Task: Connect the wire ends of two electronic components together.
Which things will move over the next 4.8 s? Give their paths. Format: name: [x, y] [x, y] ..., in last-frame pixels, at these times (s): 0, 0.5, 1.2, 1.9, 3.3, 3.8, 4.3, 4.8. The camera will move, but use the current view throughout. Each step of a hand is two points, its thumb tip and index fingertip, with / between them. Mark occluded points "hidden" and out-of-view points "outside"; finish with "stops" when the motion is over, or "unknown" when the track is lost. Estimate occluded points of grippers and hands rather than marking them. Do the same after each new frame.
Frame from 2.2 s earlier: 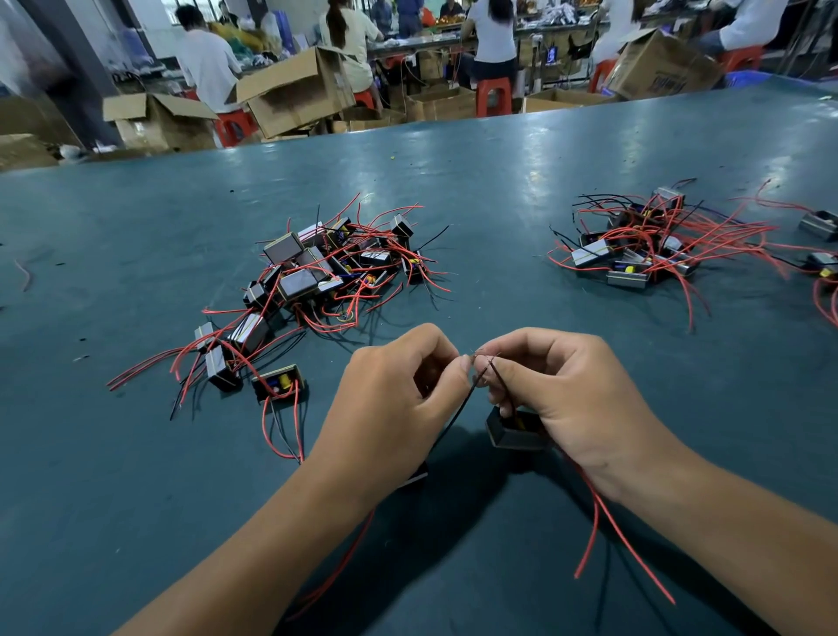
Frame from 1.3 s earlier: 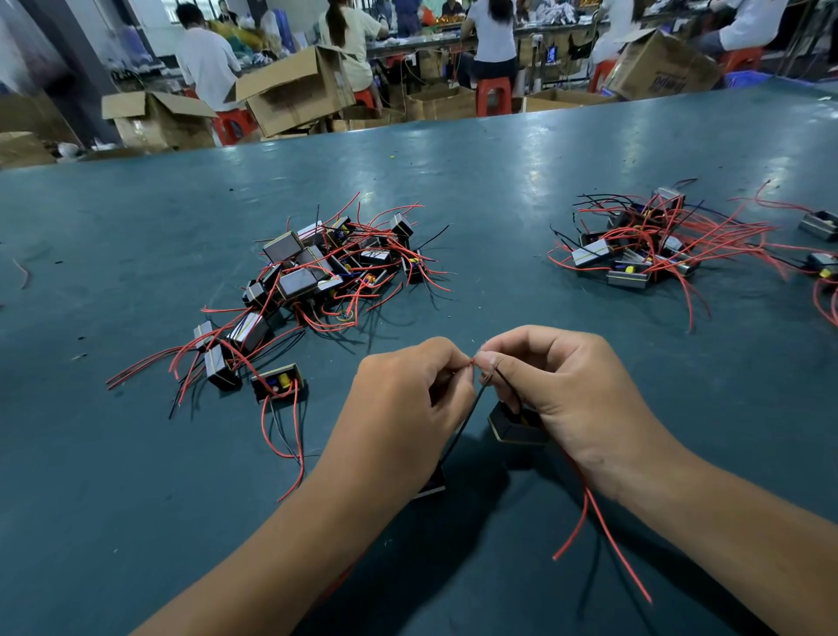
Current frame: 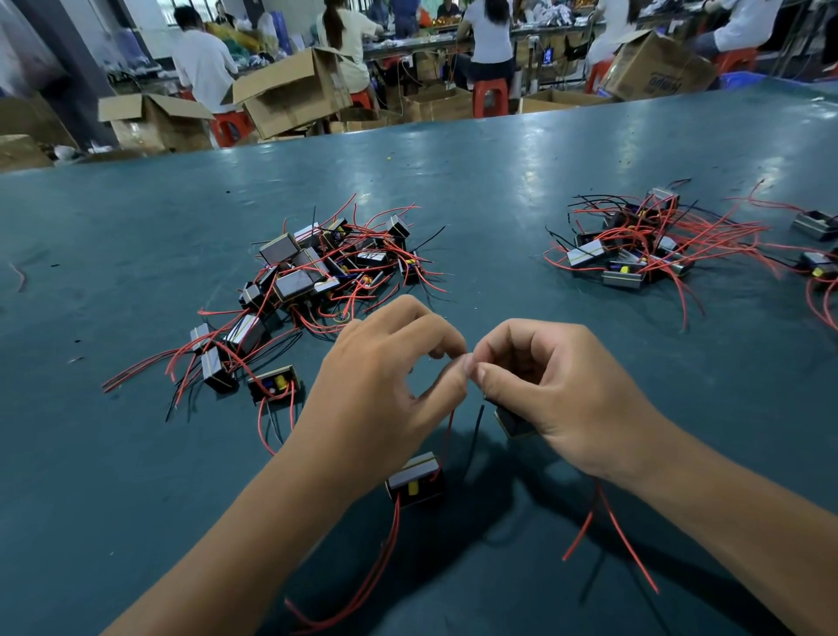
small black module with red and black wires: [513, 421] [516, 425] [519, 432] hidden hidden [524, 425] [529, 427] [533, 418]
left hand: [470, 355]/[461, 361] [465, 374]/[458, 405] [471, 368]/[456, 366] [447, 350]/[444, 366] [465, 370]/[464, 398] [471, 380]/[459, 398] [446, 377]/[434, 397] [469, 380]/[453, 394]
right hand: [468, 367]/[475, 379] [464, 387]/[470, 396] [472, 391]/[476, 399] [466, 387]/[476, 398] [469, 388]/[480, 397] [473, 371]/[483, 382] [477, 375]/[485, 377] [481, 373]/[483, 380]

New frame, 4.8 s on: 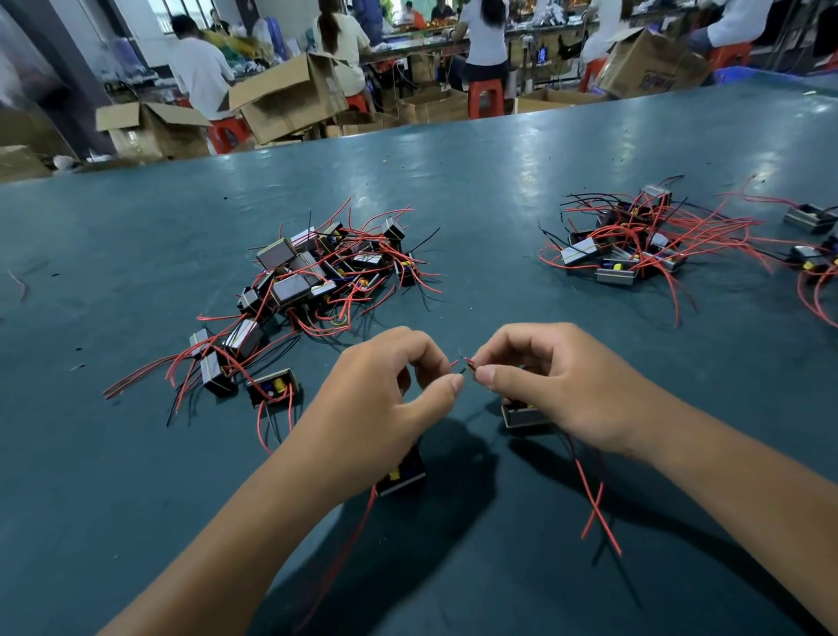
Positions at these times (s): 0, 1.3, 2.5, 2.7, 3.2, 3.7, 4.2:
small black module with red and black wires: [402, 472] [417, 432] [444, 398] [449, 398] [442, 393] stops
small black module with red and black wires: [525, 414] [522, 406] [498, 394] [498, 385] [502, 385] [499, 385] [497, 399]
left hand: [462, 378]/[446, 392] [419, 429]/[407, 423] [446, 391]/[451, 383] [448, 391]/[448, 378] [444, 382]/[454, 377] [446, 383]/[453, 373] [444, 386]/[451, 382]
right hand: [474, 371]/[476, 378] [501, 410]/[525, 393] [473, 397]/[508, 389] [475, 392]/[506, 381] [478, 372]/[484, 376] [479, 378]/[466, 377] [474, 391]/[476, 387]

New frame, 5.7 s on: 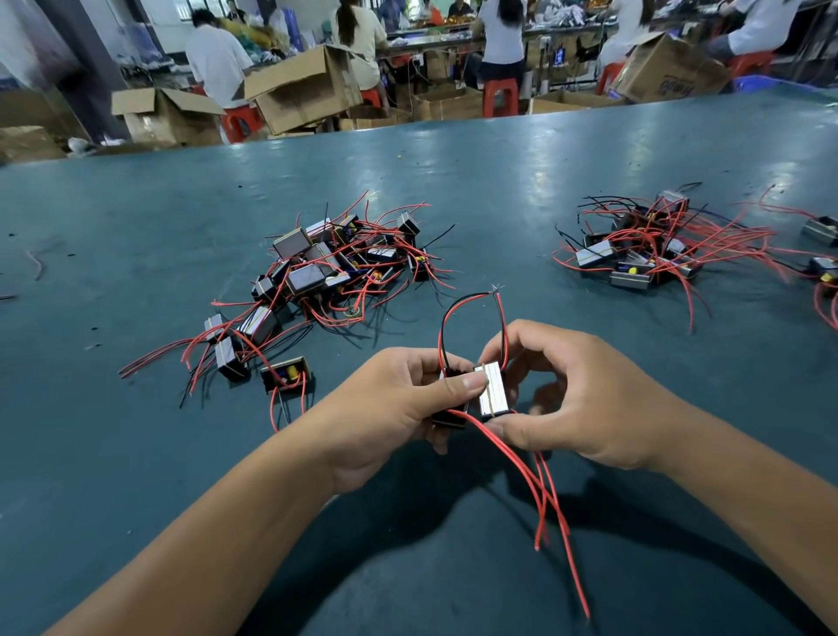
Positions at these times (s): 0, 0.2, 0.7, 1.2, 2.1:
small black module with red and black wires: [450, 404] [451, 406] [455, 407] [476, 387] [566, 336]
small black module with red and black wires: [491, 391] [491, 390] [492, 387] [509, 390] [598, 337]
left hand: [486, 381]/[491, 385] [486, 382]/[492, 386] [492, 379]/[492, 389] [476, 383]/[467, 370] [462, 367]/[455, 365]
right hand: [489, 428]/[482, 371] [493, 427]/[485, 371] [491, 420]/[480, 369] [490, 423]/[497, 373] [554, 357]/[587, 335]

